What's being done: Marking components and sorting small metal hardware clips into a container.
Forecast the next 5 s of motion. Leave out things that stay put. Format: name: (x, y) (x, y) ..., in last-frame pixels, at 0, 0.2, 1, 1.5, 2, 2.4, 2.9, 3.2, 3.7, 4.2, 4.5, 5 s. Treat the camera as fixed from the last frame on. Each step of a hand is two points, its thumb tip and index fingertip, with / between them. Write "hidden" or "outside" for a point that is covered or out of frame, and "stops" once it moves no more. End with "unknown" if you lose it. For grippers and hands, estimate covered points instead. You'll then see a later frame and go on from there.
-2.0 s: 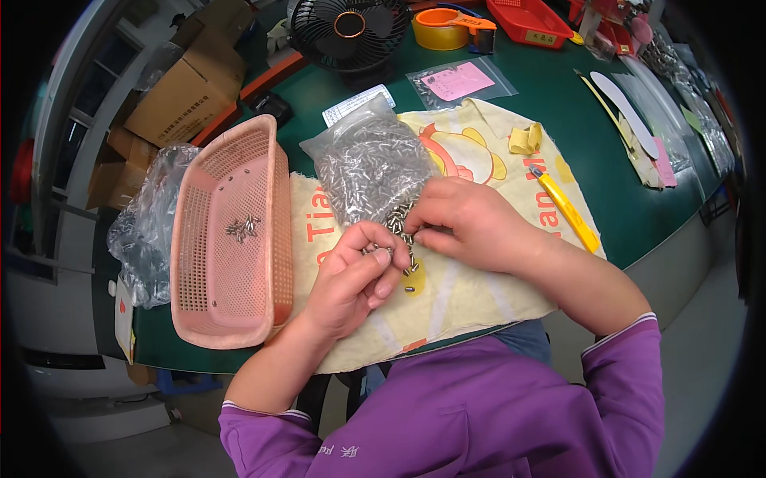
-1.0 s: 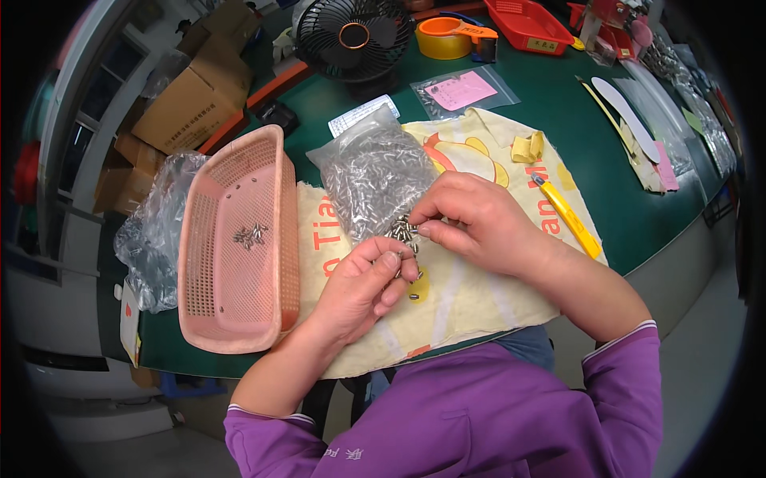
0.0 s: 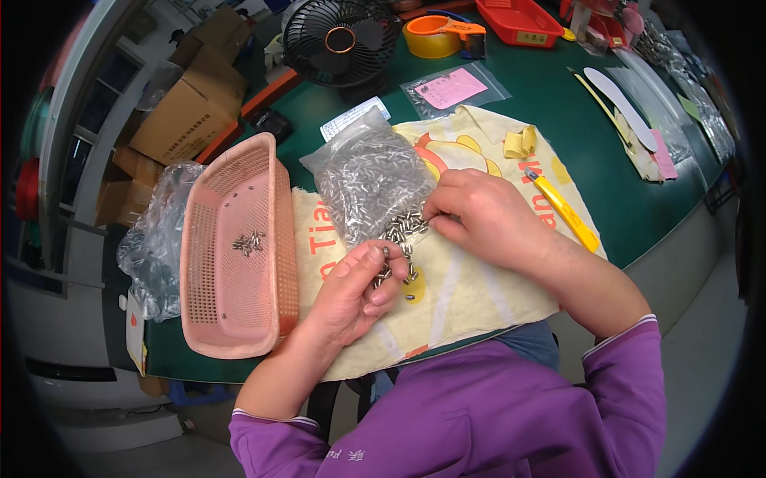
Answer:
handful of small metal clips: (382, 272) (385, 269) (377, 260) (374, 262) (373, 262) (367, 258) (347, 265) (350, 258) (368, 269) (363, 258) (368, 269) (369, 257)
small silver metal clip: hidden hidden (403, 250) (400, 254) (398, 255) (396, 247) (581, 177) hidden hidden hidden hidden hidden
left hand: (371, 247)/(395, 249) (373, 246)/(397, 243) (391, 257)/(399, 250) (389, 257)/(396, 253) (387, 257)/(395, 256) (379, 250)/(387, 253) (345, 238)/(357, 234) (342, 231)/(359, 233) (357, 248)/(375, 250) (363, 243)/(373, 229) (370, 248)/(380, 237) (382, 255)/(392, 246)
right hand: (440, 223)/(437, 215) (440, 231)/(436, 224) (414, 257)/(401, 241) (409, 258)/(402, 244) (410, 258)/(400, 246) (411, 248)/(403, 238) (592, 183)/(590, 176) (656, 103)/(656, 99) (625, 63)/(623, 61) (445, 228)/(439, 218) (438, 230)/(435, 220) (428, 240)/(421, 230)

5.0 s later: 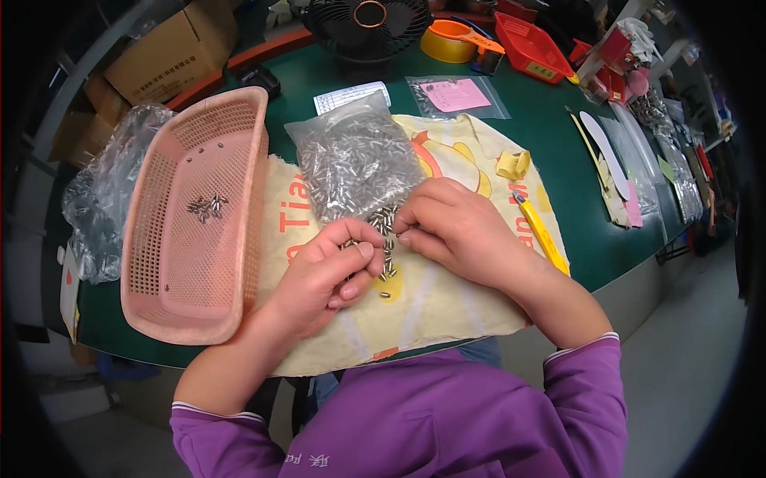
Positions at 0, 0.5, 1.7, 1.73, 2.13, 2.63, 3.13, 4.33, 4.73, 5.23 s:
handful of small metal clips: (351, 246) (356, 255) (358, 256) (359, 257) (369, 269) (376, 277) (368, 257) (368, 264) (359, 261) (353, 253)
left hand: (366, 247)/(377, 238) (377, 255)/(387, 251) (350, 234)/(376, 229) (349, 233)/(378, 228) (350, 231)/(395, 242) (363, 237)/(404, 253) (363, 267)/(390, 237) (379, 277)/(375, 222) (381, 265)/(383, 247) (377, 256)/(381, 246)
right hand: (412, 239)/(407, 227) (400, 254)/(388, 238) (408, 238)/(407, 227) (409, 236)/(409, 226) (396, 259)/(384, 247) (391, 264)/(388, 251) (412, 208)/(414, 202) (394, 265)/(382, 255) (396, 258)/(390, 245) (404, 244)/(396, 230)

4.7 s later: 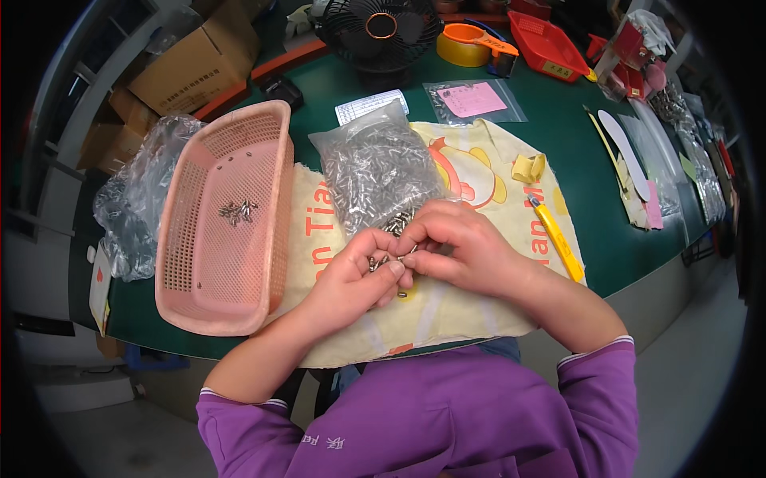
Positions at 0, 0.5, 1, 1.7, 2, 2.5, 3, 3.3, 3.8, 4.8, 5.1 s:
handful of small metal clips: (378, 262) (371, 256) (371, 257) (371, 261) (370, 262) (369, 263) (368, 265) (389, 283) (399, 286) (238, 214) (238, 214)
small silver metal clip: hidden hidden hidden hidden hidden (402, 244) (453, 253) (459, 319) (471, 305) (463, 311) (454, 326)
left hand: (398, 266)/(401, 249) (394, 258)/(398, 248) (394, 258)/(397, 246) (384, 247)/(398, 249) (384, 241)/(397, 246) (387, 245)/(401, 249) (363, 244)/(386, 242) (368, 267)/(404, 256) (367, 267)/(410, 254) (411, 326)/(411, 302) (452, 332)/(455, 323)
right hand: (411, 260)/(406, 247) (419, 247)/(411, 233) (421, 249)/(416, 239) (421, 244)/(414, 234) (422, 240)/(408, 231) (426, 242)/(410, 235) (456, 263)/(462, 249) (463, 320)/(471, 310) (473, 306)/(478, 298) (468, 313)/(474, 305) (468, 326)/(466, 319)

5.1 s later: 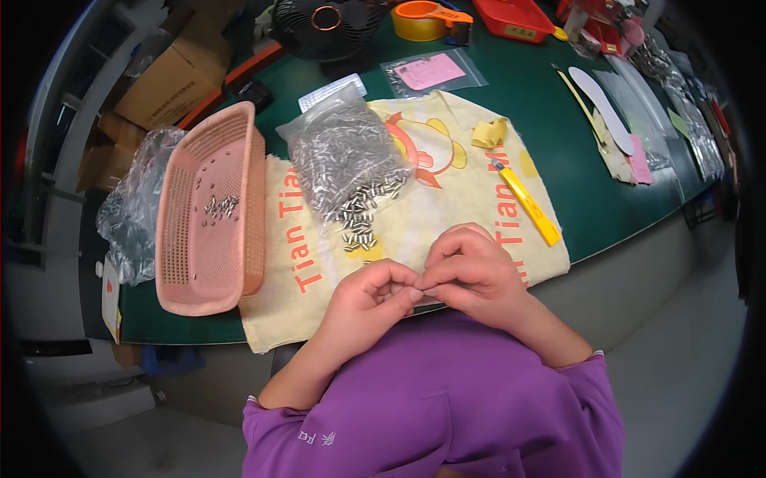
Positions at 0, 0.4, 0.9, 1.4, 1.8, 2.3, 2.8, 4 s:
yellow utility knife: (528, 203) (536, 196) (462, 296) (454, 300) (451, 299) (483, 282) (508, 203) (514, 203)
small silver metal clip: (420, 289) (407, 266) (407, 266) (408, 270) (410, 270) (397, 274) (348, 212) hidden
left hand: (420, 295)/(422, 286) (404, 274)/(402, 267) (399, 273)/(399, 268) (402, 276)/(399, 276) (404, 277)/(399, 278) (392, 279)/(385, 279) (335, 215)/(341, 207) (341, 211)/(341, 193)
right hand: (434, 289)/(429, 280) (539, 211)/(549, 188) (463, 319)/(460, 273) (453, 324)/(442, 277) (453, 324)/(440, 276) (487, 302)/(470, 257) (514, 205)/(501, 174) (362, 209)/(355, 201)

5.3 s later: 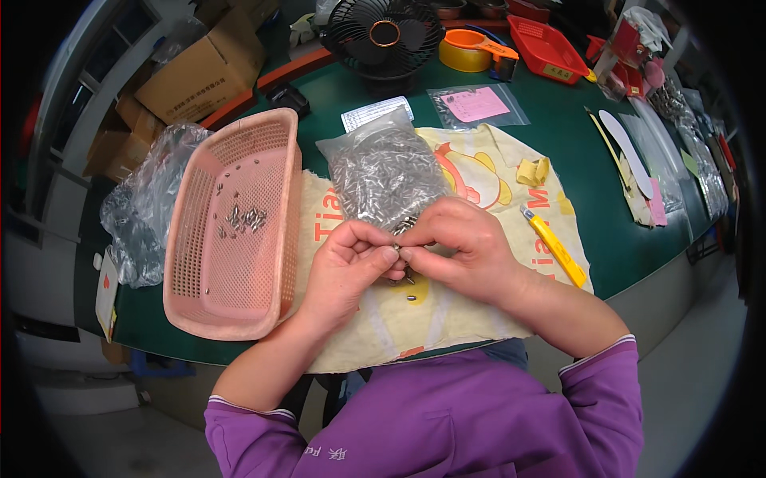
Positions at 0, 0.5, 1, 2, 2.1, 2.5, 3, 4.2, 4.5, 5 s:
left hand: (386, 249)/(384, 238) (386, 249)/(383, 235) (343, 222)/(364, 221) (389, 254)/(393, 252) (388, 256)/(392, 254) (384, 246)/(391, 247) (374, 241)/(387, 235) (388, 251)/(397, 248) stops
right hand: (412, 253)/(409, 243) (414, 252)/(408, 242) (425, 284)/(417, 277) (409, 258)/(403, 240) (409, 257)/(403, 242) (421, 241)/(418, 234) (416, 280)/(411, 268) (408, 250)/(399, 242) (409, 250)/(400, 241) (406, 255)/(400, 245)

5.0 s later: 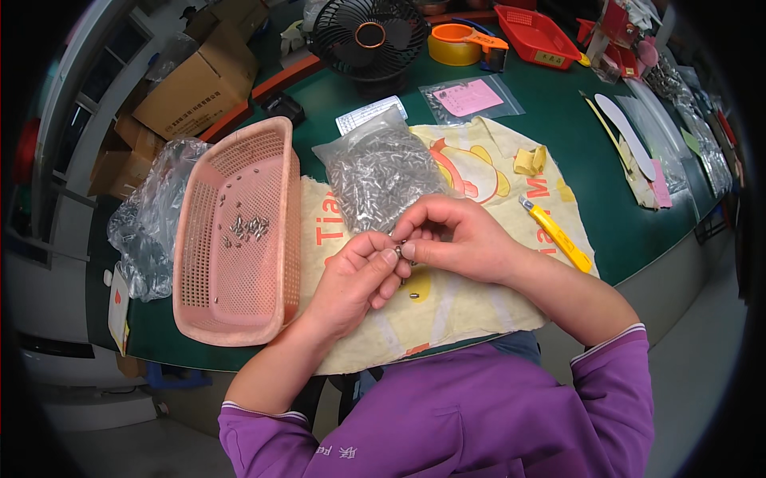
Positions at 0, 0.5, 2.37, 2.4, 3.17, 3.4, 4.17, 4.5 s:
yellow utility knife: (559, 234) (559, 234) (559, 234) (559, 234) (559, 234) (559, 234) (474, 349) (451, 347)
small silver metal clip: hidden hidden hidden hidden (396, 251) (390, 246) (400, 319) (399, 320)
left hand: (388, 247)/(398, 244) (368, 240)/(379, 235) (390, 250)/(391, 251) (390, 249)/(391, 251) (393, 255)/(392, 243) (388, 252)/(383, 244) (396, 327)/(389, 321) (394, 327)/(388, 326)
right hand: (406, 252)/(400, 242) (429, 254)/(426, 248) (410, 250)/(399, 238) (410, 249)/(399, 238) (412, 251)/(402, 239) (448, 193)/(441, 175) (479, 361)/(474, 323) (452, 369)/(440, 326)

